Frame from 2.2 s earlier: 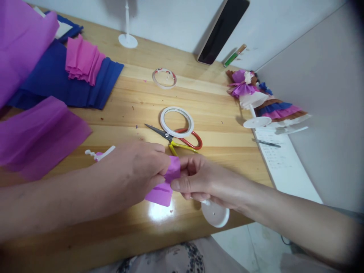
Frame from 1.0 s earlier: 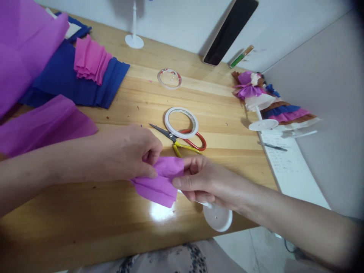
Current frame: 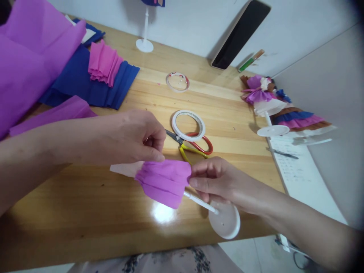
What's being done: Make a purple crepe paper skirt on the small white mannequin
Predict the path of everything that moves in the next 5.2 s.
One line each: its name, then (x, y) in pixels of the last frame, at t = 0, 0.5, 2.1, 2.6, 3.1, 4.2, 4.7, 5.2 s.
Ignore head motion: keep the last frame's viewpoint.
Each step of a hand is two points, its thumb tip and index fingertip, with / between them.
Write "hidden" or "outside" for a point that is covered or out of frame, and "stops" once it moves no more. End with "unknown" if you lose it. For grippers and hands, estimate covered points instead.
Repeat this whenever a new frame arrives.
small white mannequin with purple paper skirt: (163, 182) (161, 179) (198, 95) (189, 103) (167, 114) (144, 149) (156, 183) (165, 168)
left hand: (153, 160)/(144, 166) (152, 146)/(140, 153) (187, 118)/(206, 163) (184, 126)/(205, 163) (166, 129)/(183, 164) (130, 136)/(128, 172) (153, 201)/(120, 225) (152, 204)/(144, 212)
right hand: (180, 191)/(192, 198) (189, 207)/(206, 211) (161, 129)/(163, 138) unknown

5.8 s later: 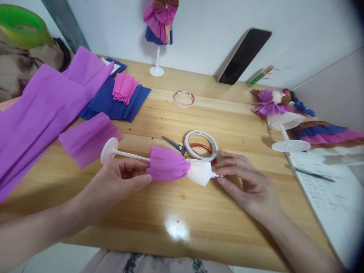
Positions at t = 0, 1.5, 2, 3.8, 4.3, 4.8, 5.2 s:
small white mannequin with purple paper skirt: (168, 165) (167, 156) (169, 156) hidden (162, 190) stops
white tape roll: (201, 146) (201, 146) (201, 146) (203, 144) (206, 130) (191, 131) (176, 124)
left hand: (151, 180)/(148, 176) (169, 159)/(160, 140) (166, 155)/(160, 140) unknown
right hand: (215, 181)/(212, 180) (175, 184)/(168, 163) (183, 178)/(177, 166) (220, 145)/(210, 149) (212, 144)/(208, 147) (194, 147)/(192, 146) (178, 137)/(178, 136)

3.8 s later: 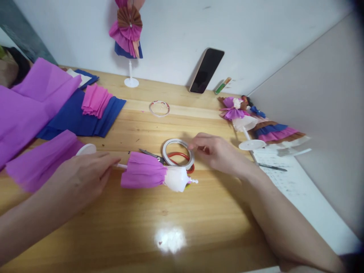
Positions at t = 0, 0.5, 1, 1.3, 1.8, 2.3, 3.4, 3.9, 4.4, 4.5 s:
white tape roll: (177, 154) (179, 140) (164, 144) (148, 141) (147, 136) (130, 116) (129, 115) (136, 122) (133, 123) (133, 124)
scissors with red and yellow handles: (163, 160) (163, 160) (163, 160) (163, 160) (163, 160) (163, 163) (162, 131) (150, 136) (146, 136) (146, 136)
right hand: (193, 154)/(185, 158) (187, 153)/(184, 156) (167, 159)/(168, 158) (148, 153)/(150, 152) (148, 145)/(145, 142) (173, 169)/(152, 150) (186, 138)/(157, 146) (167, 133)/(149, 151) (156, 135)/(145, 151) (155, 136)/(145, 152)

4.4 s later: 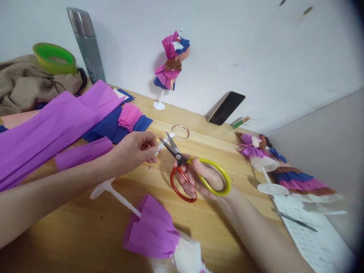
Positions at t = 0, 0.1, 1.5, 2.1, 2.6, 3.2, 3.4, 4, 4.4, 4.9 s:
white tape roll: (164, 143) (164, 144) (170, 168) (173, 166) stops
scissors with red and yellow handles: (181, 159) (180, 159) (190, 172) stops
short thin strip of white tape: hidden hidden hidden hidden (169, 177) (178, 194) (167, 207) (172, 203) (161, 219) (162, 215)
left hand: (157, 154)/(151, 157) (156, 154)/(151, 157) (156, 169)/(151, 176) (154, 175)/(150, 178) (157, 181)/(153, 188) (136, 201)/(133, 210) (137, 204)/(138, 219) (144, 198)/(137, 210) (144, 194)/(139, 205) (143, 207)/(134, 212)
right hand: (190, 160)/(171, 171) (189, 161)/(170, 171) (193, 169)/(176, 173) (182, 161)/(174, 160) (174, 180)/(173, 190) (180, 204)/(190, 221) (168, 219)/(174, 235) (171, 215)/(174, 226) (166, 227)/(164, 242) (165, 224)/(162, 238)

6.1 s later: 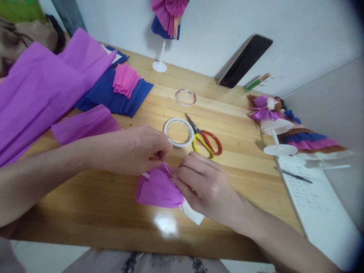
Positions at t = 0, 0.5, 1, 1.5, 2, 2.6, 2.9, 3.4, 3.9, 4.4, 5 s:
left hand: (156, 164)/(151, 169) (157, 162)/(155, 166) (158, 163)/(158, 164) (157, 166)/(160, 167) (157, 166)/(158, 170) (159, 165)/(156, 170) stops
right hand: (173, 176)/(171, 186) (174, 175)/(172, 185) (175, 174)/(177, 187) (174, 174)/(177, 188) (175, 172)/(176, 185) (175, 172)/(177, 186) (174, 171)/(177, 186) (174, 171)/(178, 187) (174, 171)/(178, 186) (172, 172)/(175, 184) (172, 179)/(171, 178)

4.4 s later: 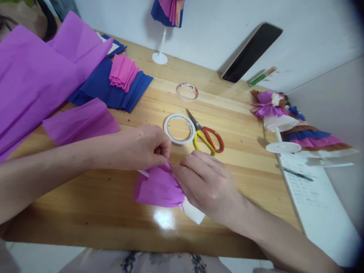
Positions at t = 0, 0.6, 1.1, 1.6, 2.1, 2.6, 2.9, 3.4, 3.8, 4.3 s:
small white mannequin with purple paper skirt: (159, 188) (159, 187) (159, 187) (159, 185) (159, 184) (158, 185) (158, 185) (159, 186) (159, 184) (160, 180)
short thin strip of white tape: (168, 165) (169, 163) (170, 161) (173, 156) (173, 163) (169, 164) stops
right hand: (172, 171)/(176, 183) (172, 178)/(171, 177) (175, 176)/(169, 172) (181, 172)/(170, 156) (185, 161)/(178, 164) (176, 171)/(171, 180) (178, 170)/(173, 182) (178, 170)/(175, 180) (175, 177)/(170, 183) (175, 175)/(169, 178)

